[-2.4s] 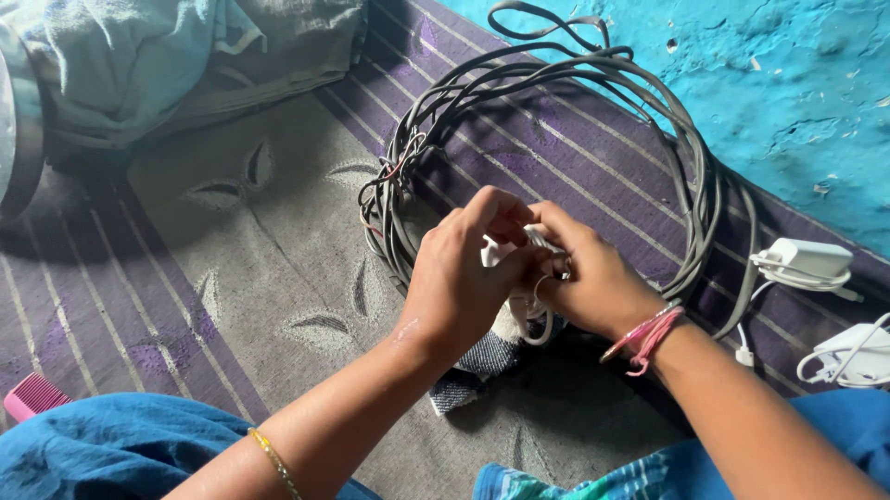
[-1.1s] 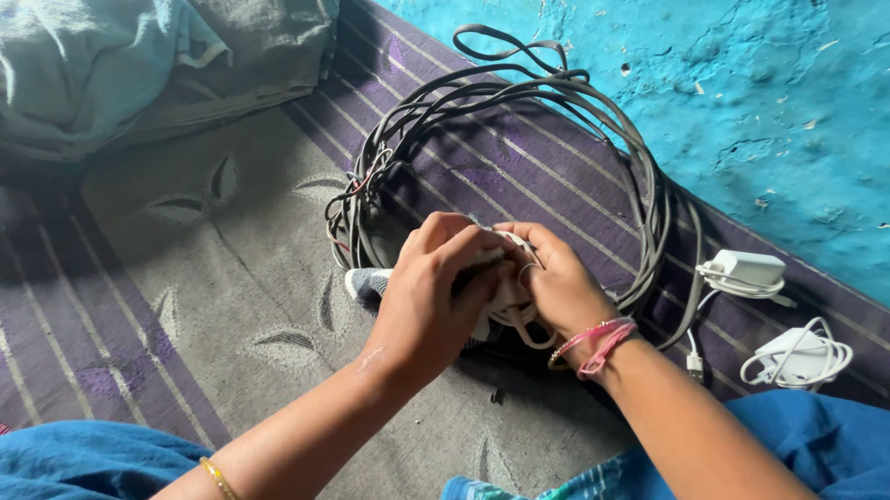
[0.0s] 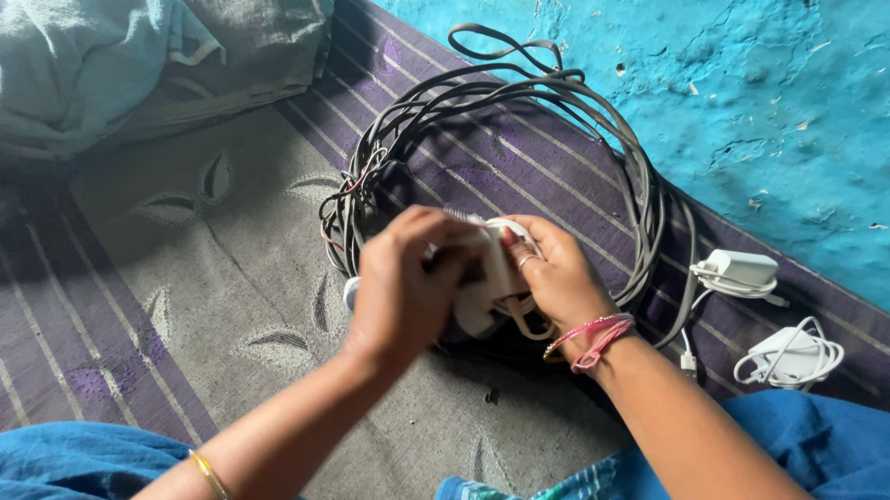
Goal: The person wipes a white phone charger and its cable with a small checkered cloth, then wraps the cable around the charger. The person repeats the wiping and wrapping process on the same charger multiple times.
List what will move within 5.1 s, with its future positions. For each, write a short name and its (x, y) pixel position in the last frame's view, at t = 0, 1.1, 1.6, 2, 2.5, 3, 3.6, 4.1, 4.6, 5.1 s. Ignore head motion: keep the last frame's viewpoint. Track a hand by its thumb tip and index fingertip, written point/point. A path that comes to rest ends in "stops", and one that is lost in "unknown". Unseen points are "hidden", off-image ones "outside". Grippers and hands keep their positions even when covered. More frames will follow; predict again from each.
white charger with thick coiled cable: (509, 271) (508, 271) (508, 280) (509, 278) (500, 280) (506, 276) (512, 258) (518, 256) (514, 243) (512, 244)
small checkered cloth: (462, 292) (458, 296) (455, 309) (460, 306) (445, 298) (452, 301) (447, 293) (459, 289) (479, 297) (476, 293)
left hand: (469, 255)/(477, 231) (470, 249)/(470, 236) (465, 256)/(459, 246) (463, 257)/(464, 241) (462, 246)/(462, 233) (462, 252)/(453, 233) (448, 237)/(435, 226) (475, 244)/(474, 218) (486, 264)/(481, 237) (475, 251)/(474, 230)
right hand: (505, 233)/(489, 230) (491, 255)/(482, 232) (491, 268)/(481, 237) (490, 264)/(482, 233) (490, 265)/(482, 238) (497, 263)/(493, 232) (512, 231)/(505, 213) (503, 233)/(505, 225) (515, 209)/(490, 222) (509, 213)/(487, 222)

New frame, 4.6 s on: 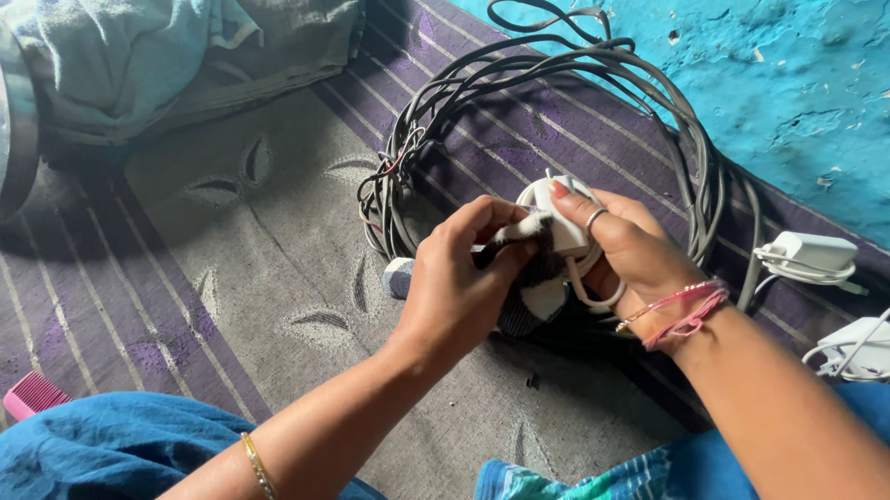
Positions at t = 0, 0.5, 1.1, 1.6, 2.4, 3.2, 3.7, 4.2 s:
white charger with thick coiled cable: (560, 225) (558, 225) (573, 218) (569, 218) (546, 235) (560, 243) (579, 225) (547, 232)
small checkered cloth: (526, 281) (523, 276) (493, 250) (514, 285) (491, 264) (498, 271) (516, 282) (500, 311)
left hand: (532, 246)/(527, 218) (521, 232)/(519, 211) (473, 194)/(472, 183) (551, 271)/(529, 263) (498, 209)/(487, 207) (518, 216)/(519, 223) (541, 272)/(521, 267) (558, 276)/(535, 224)
right hand: (562, 188)/(534, 203) (556, 193)/(531, 203) (582, 178)/(547, 195) (584, 184)/(550, 195) (556, 201)/(531, 214) (555, 200)/(534, 228) (596, 173)/(560, 200) (589, 169)/(541, 202)

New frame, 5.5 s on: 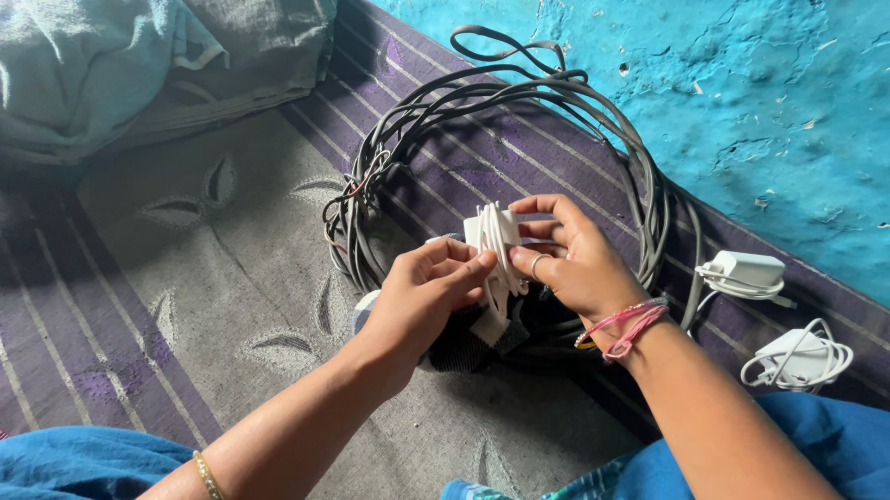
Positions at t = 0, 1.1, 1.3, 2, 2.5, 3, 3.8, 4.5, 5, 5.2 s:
white charger with thick coiled cable: (494, 247) (488, 256) (481, 255) (524, 247) (516, 262) (517, 281) (511, 266) (514, 269) (523, 244) (519, 247)
small checkered cloth: (466, 333) (466, 333) (466, 333) (473, 307) (463, 284) (458, 293) (442, 287) (458, 292) (437, 272) (464, 268)
left hand: (488, 257)/(488, 271) (499, 266)/(459, 234) (491, 251)/(452, 228) (480, 273)/(461, 239) (470, 241)/(469, 216) (477, 269)/(474, 246) (442, 240)/(446, 234) (470, 265)/(454, 258) (431, 214)/(433, 220) (484, 246)/(472, 220)
right hand: (515, 256)/(514, 213) (527, 197)/(483, 226) (521, 211)/(480, 230) (503, 255)/(504, 233) (508, 297)/(498, 228) (515, 311)/(494, 235) (504, 298)/(493, 236) (513, 300)/(492, 235) (524, 232)/(514, 238) (521, 226)/(501, 235)

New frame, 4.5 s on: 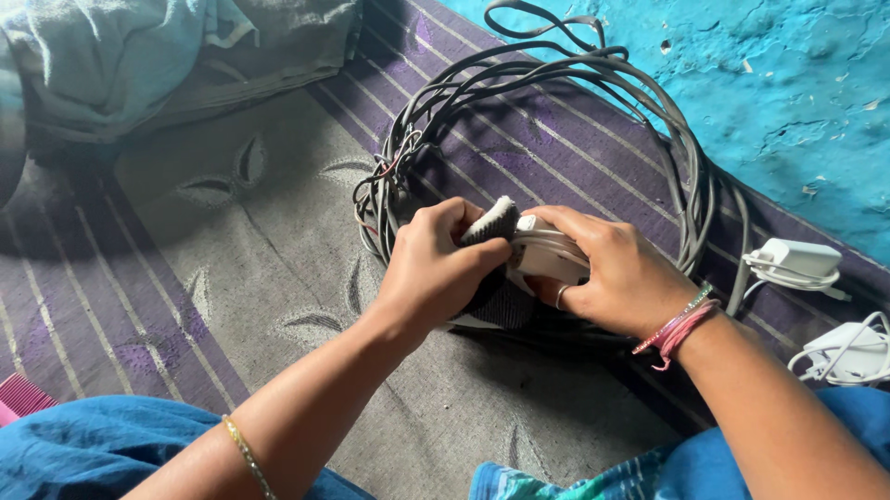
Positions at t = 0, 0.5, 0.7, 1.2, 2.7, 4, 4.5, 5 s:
white charger with thick coiled cable: (547, 253) (556, 226) (553, 229) (550, 227) (559, 227) (549, 245) (547, 245) (568, 231)
small checkered cloth: (489, 275) (467, 254) (497, 250) (491, 251) (521, 273) (495, 261) (497, 261) (478, 247)
left hand: (502, 247)/(485, 240) (462, 194)/(463, 201) (518, 227)/(505, 200) (517, 236)/(506, 212) (537, 265)/(519, 242) (508, 243)/(496, 217) (506, 239)/(496, 216) (469, 180)/(474, 180)
right hand: (545, 285)/(524, 216) (558, 213)/(546, 220) (556, 207)/(533, 217) (562, 193)/(535, 207) (561, 190)/(533, 225) (549, 200)/(526, 243) (552, 200)/(526, 240) (576, 186)/(543, 236)

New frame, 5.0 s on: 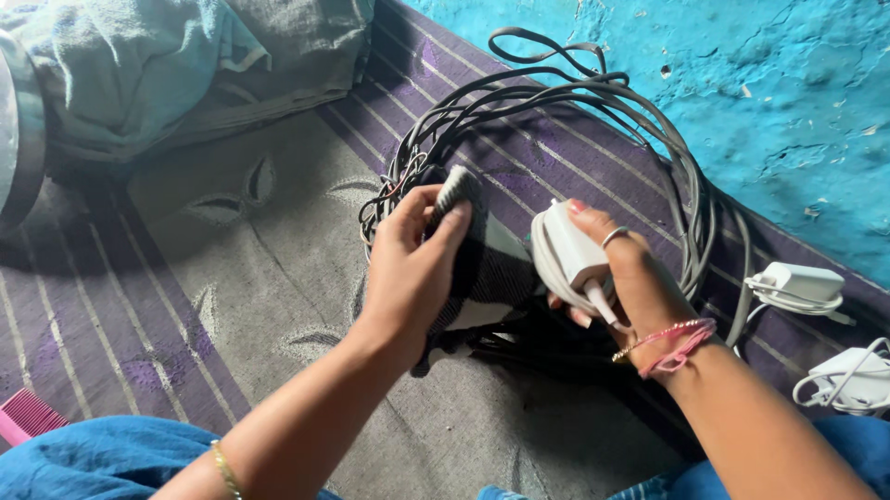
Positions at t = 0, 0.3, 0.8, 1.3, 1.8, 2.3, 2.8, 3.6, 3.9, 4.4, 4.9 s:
white charger with thick coiled cable: (570, 250) (555, 271) (542, 273) (576, 270) (827, 289) (851, 323) (857, 337) outside outside outside outside
small checkered cloth: (481, 264) (495, 294) (494, 299) (497, 296) (540, 301) (499, 316) (556, 323) stops
white charger with tightly wrapped cable: (800, 287) (800, 287) (800, 287) (800, 287) (800, 287) (800, 287) (800, 287) (852, 263) (784, 221) outside outside
left hand: (473, 200)/(478, 200) (511, 245)/(515, 238) (506, 257)/(505, 264) (482, 240)/(503, 251) (519, 209)/(523, 251) (627, 258)/(584, 262) (733, 313)/(724, 238) (794, 279)/(814, 215) (760, 194)/(708, 165) (847, 245)/(800, 217) (808, 279)/(776, 259)
right hand: (578, 207)/(546, 254) (553, 229)/(534, 264) (545, 240)/(535, 276) (565, 222)/(538, 260) (729, 227)/(721, 282) (787, 254)/(779, 276) (798, 269)/(789, 292) (876, 256)/(829, 274) outside/(875, 212) (843, 196)/(742, 226) (796, 299)/(783, 321)

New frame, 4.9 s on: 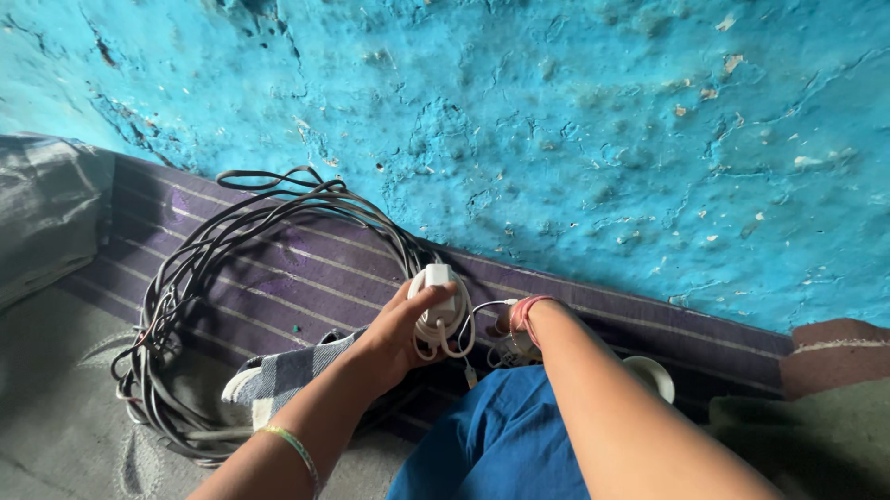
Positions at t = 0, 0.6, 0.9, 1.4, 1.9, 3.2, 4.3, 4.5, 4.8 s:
white charger with thick coiled cable: (439, 292) (509, 308) (505, 322) stops
small checkered cloth: (292, 378) (292, 378) (292, 378) (292, 378) (292, 378) (292, 378) (299, 309) (288, 318) (273, 345)
white charger with tightly wrapped cable: (428, 308) (498, 320) (503, 334) (511, 340) stops
white charger with loosely wound thin cable: (515, 340) (583, 328) (576, 326) (565, 322) (555, 319) hidden hidden hidden hidden
short white USB cable: (466, 340) (470, 338) (472, 337) (476, 335) (471, 315) (307, 322) (253, 313) (240, 332) (248, 358)
left hand: (446, 286)/(447, 278) (530, 313)/(505, 291) (551, 360)/(516, 291) (472, 305)/(479, 299) (462, 327)/(470, 312) (318, 320)/(317, 314) (251, 299)/(273, 314) (265, 312)/(274, 316) (254, 317)/(273, 318)
right hand: (497, 297)/(502, 314) (541, 310)/(547, 316) (539, 313)/(542, 317) (523, 308)/(528, 291) (506, 322)/(507, 300) (405, 296)/(412, 288) (310, 327)/(294, 317) (309, 347)/(282, 338) (299, 322)/(296, 319)

